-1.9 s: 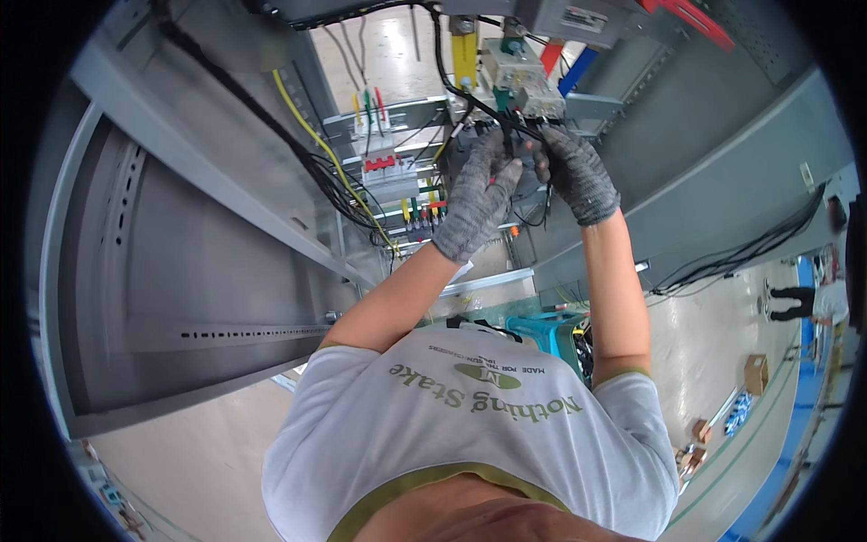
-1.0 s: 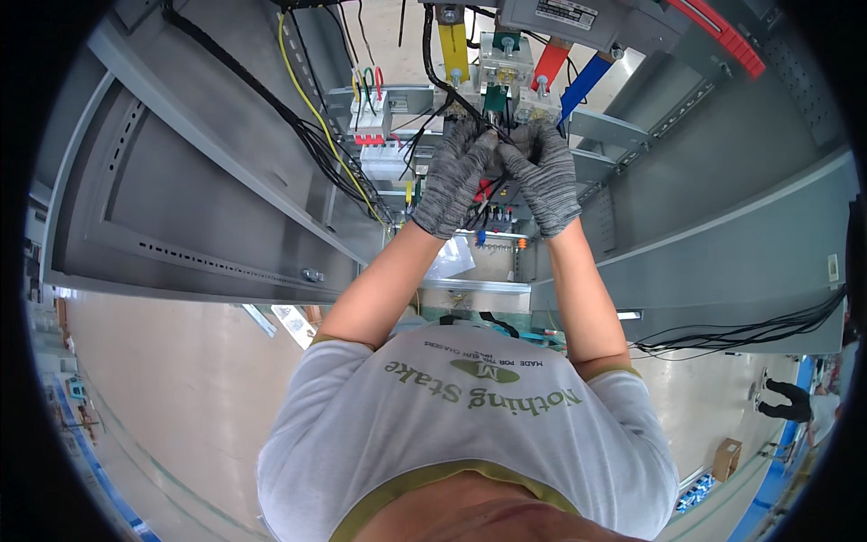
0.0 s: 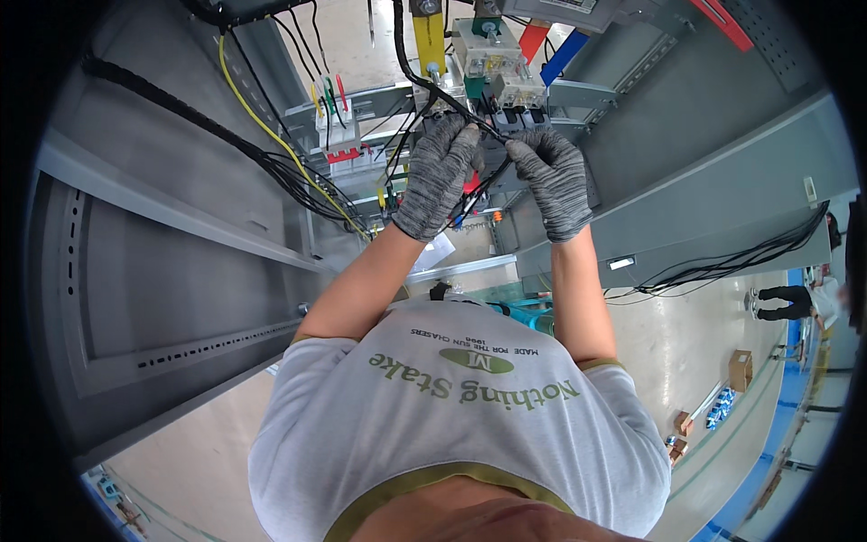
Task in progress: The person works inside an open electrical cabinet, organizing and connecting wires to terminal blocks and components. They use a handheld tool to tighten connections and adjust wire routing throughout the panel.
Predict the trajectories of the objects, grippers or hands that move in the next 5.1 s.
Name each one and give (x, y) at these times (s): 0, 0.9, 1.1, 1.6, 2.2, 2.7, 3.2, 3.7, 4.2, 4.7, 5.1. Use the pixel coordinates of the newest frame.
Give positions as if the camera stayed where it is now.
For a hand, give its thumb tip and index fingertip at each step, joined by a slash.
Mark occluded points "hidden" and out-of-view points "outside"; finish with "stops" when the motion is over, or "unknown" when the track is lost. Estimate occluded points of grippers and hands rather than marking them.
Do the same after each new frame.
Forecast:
black wire bundle: (490, 133) (477, 120) (481, 125) (478, 122) (473, 122) (474, 120) (461, 120) (459, 126) (469, 119) (465, 121) (457, 115)
left hand: (474, 131)/(483, 138) (470, 134)/(477, 126) (469, 136)/(477, 128) (468, 146)/(473, 134) (469, 136)/(473, 123) (468, 139)/(471, 122) (459, 140)/(453, 126) (461, 141)/(472, 139) (466, 161)/(461, 146) (465, 152)/(453, 140) (447, 139)/(454, 132)
right hand: (511, 144)/(513, 143) (502, 138)/(502, 126) (510, 130)/(509, 117) (484, 136)/(486, 123) (482, 145)/(484, 134) (479, 134)/(483, 117) (469, 139)/(464, 106) (470, 141)/(464, 128) (472, 137)/(477, 134) (477, 136)/(470, 135) (473, 120)/(461, 112)

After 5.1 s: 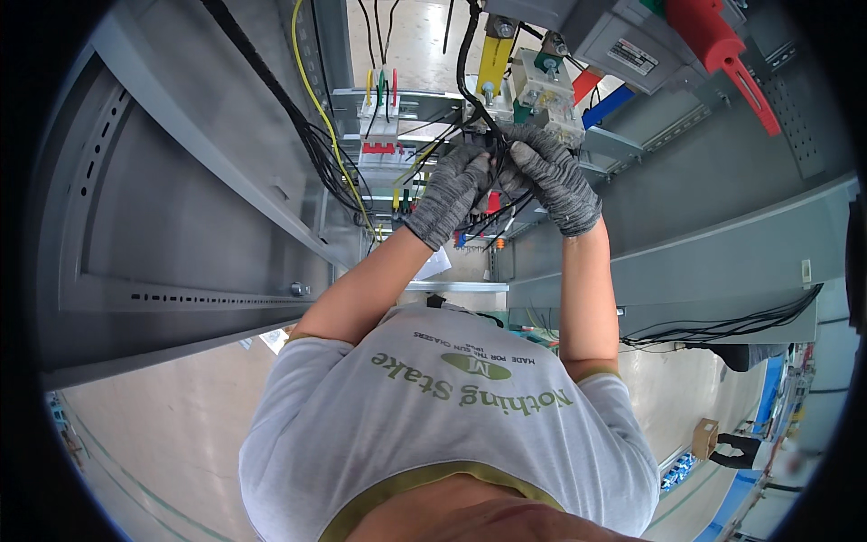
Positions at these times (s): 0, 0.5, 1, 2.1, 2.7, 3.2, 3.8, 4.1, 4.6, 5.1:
black wire bundle: (497, 137) (493, 133) (503, 127) (499, 128) (492, 125) (492, 120) (485, 116) (490, 118) stops
left hand: (482, 157)/(488, 152) (489, 165)/(489, 148) (478, 129)/(472, 117) (472, 135)/(477, 121) (474, 135)/(479, 123) (476, 136)/(483, 123) (473, 135)/(481, 120) (474, 136)/(480, 120) (487, 141)/(486, 120) (479, 137)/(479, 119)
right hand: (514, 145)/(503, 135) (509, 150)/(497, 133) (529, 135)/(535, 122) (522, 127)/(519, 112) (504, 147)/(509, 139) (492, 138)/(503, 125) (492, 147)/(483, 118) (493, 152)/(487, 130) (483, 192)/(470, 164) (496, 140)/(506, 127)

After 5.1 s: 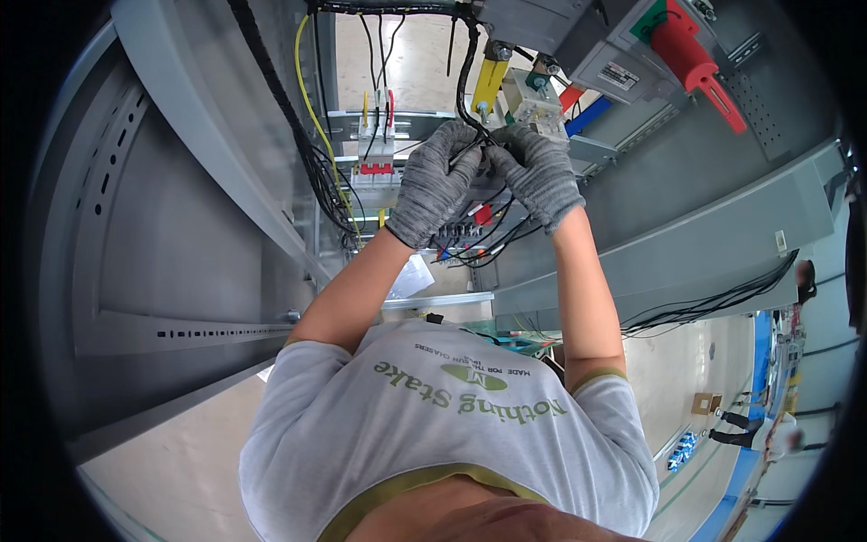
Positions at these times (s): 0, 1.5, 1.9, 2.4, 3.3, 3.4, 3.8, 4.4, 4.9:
left hand: (476, 153)/(474, 137) (466, 158)/(452, 141) (473, 161)/(486, 137) (461, 135)/(466, 136) (470, 161)/(467, 137) (468, 157)/(463, 136) (473, 148)/(468, 135) (470, 159)/(475, 132) (472, 147)/(475, 140)
right hand: (491, 156)/(498, 142) (488, 148)/(485, 134) (494, 146)/(483, 139) (484, 146)/(478, 135) (482, 132)/(483, 136) (487, 130)/(485, 134) (485, 130)/(495, 117) (473, 177)/(479, 160) (508, 153)/(511, 131)

